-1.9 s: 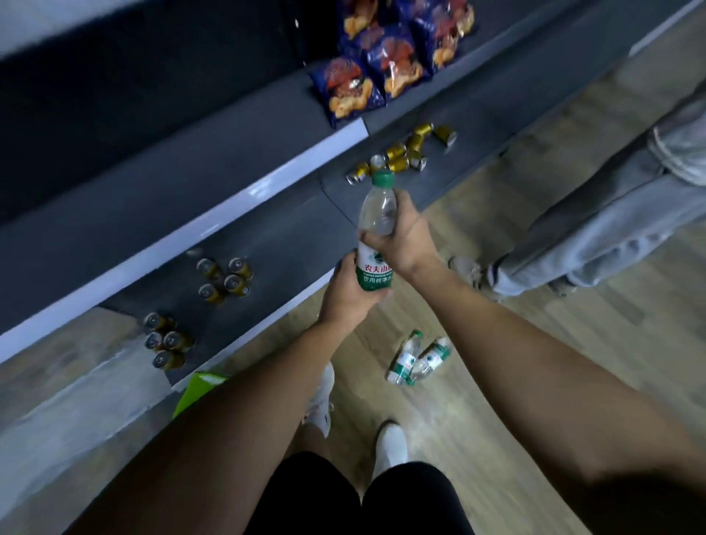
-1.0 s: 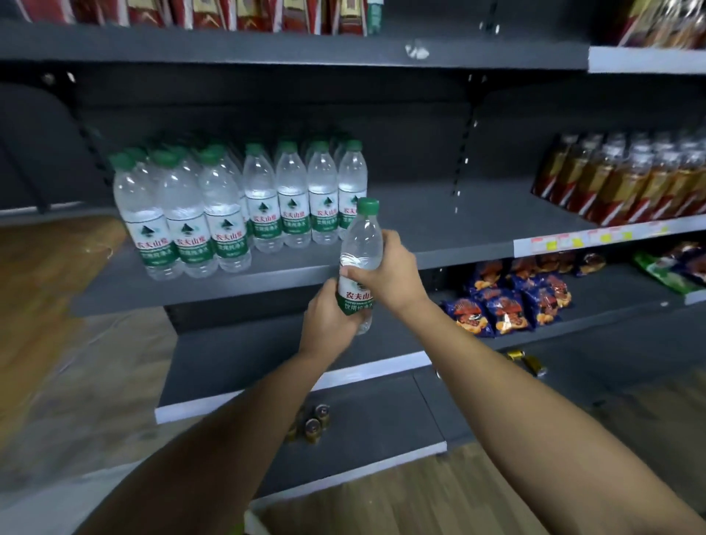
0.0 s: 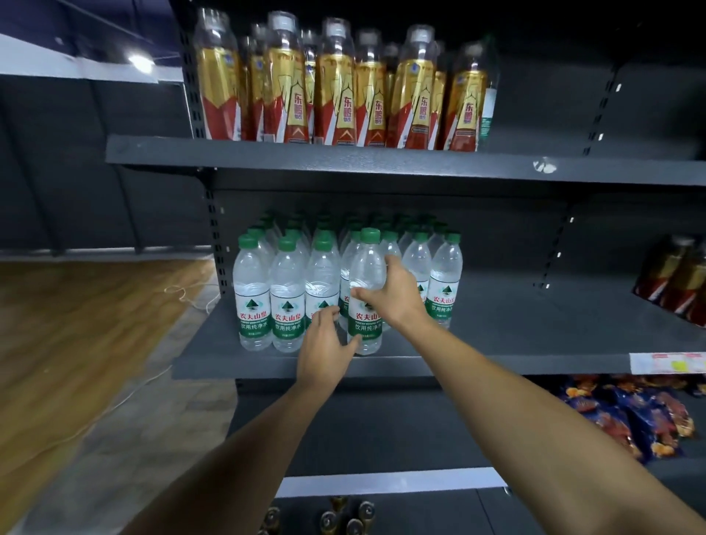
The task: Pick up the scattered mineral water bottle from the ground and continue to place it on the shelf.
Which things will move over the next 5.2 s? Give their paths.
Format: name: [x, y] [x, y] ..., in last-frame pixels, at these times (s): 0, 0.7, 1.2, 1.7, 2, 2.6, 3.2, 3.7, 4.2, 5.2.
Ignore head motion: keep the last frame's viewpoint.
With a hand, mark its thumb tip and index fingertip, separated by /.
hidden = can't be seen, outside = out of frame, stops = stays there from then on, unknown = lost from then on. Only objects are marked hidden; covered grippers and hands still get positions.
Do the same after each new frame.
left hand: [358, 334]/[336, 308] [352, 336]/[334, 316] [349, 334]/[333, 314] [345, 337]/[330, 316] [356, 361]/[345, 342] [492, 503]/[482, 474] outside outside outside outside
right hand: [354, 288]/[379, 261] [347, 290]/[374, 269] [343, 294]/[372, 270] [344, 298]/[368, 280] [365, 321]/[382, 313] [525, 483]/[536, 466] outside outside outside outside

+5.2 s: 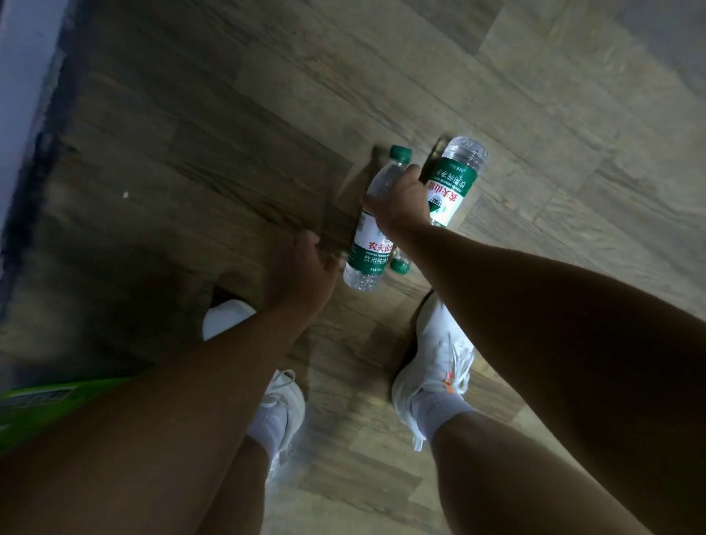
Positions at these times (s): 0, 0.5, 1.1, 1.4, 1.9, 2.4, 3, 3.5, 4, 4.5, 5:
green-capped water bottle: [377, 221] [355, 228] hidden hidden hidden hidden hidden hidden hidden hidden hidden
left hand: [336, 253]/[317, 236] [350, 324]/[295, 266] outside unknown
right hand: [363, 199]/[394, 177] [330, 187]/[396, 178] unknown

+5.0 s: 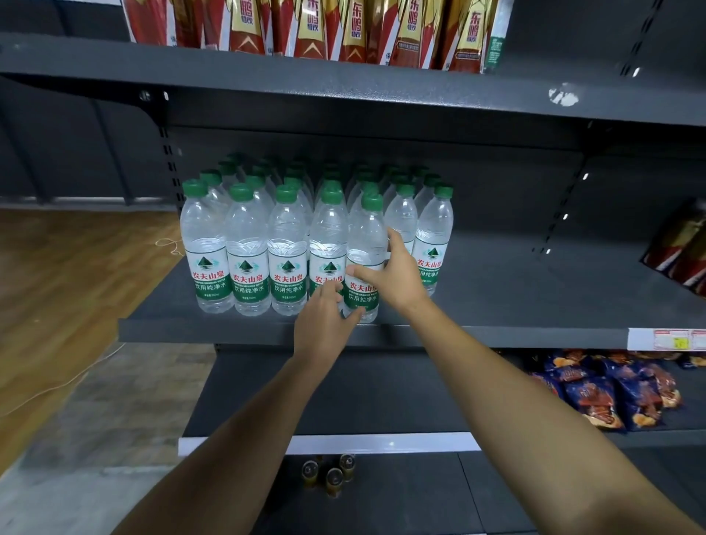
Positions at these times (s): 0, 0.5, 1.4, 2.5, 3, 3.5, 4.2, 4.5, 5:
green-capped water bottle: [365, 258] [365, 259] [367, 256] [370, 274] stops
left hand: [362, 308]/[340, 288] [362, 303]/[342, 285] [358, 308]/[339, 292] outside outside outside outside outside outside
right hand: [346, 270]/[373, 232] [351, 270]/[375, 235] [354, 270]/[378, 240] outside outside outside outside outside outside

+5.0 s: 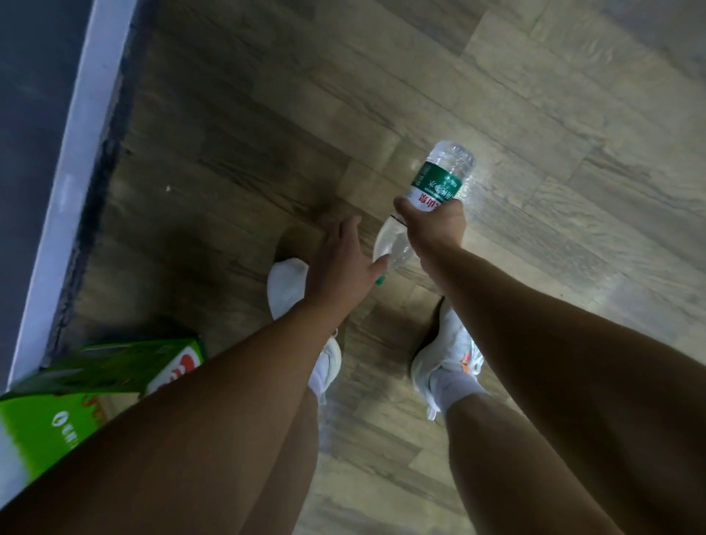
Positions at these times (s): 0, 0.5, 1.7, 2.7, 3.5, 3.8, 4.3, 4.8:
green-capped water bottle: [425, 207] [374, 210] outside hidden hidden hidden hidden hidden
left hand: [391, 255]/[357, 212] [363, 297]/[328, 245] unknown
right hand: [398, 199]/[429, 204] [321, 212]/[376, 222] [184, 481]/[206, 244] unknown

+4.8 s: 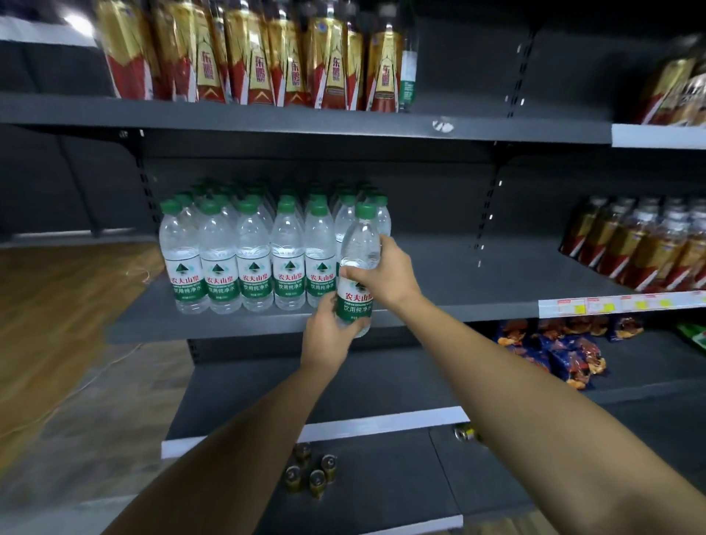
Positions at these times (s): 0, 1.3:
green-capped water bottle: [359, 270] [351, 254]
left hand: [369, 320]/[344, 297] [346, 297]/[329, 285]
right hand: [341, 270]/[365, 246] [336, 255]/[358, 233]

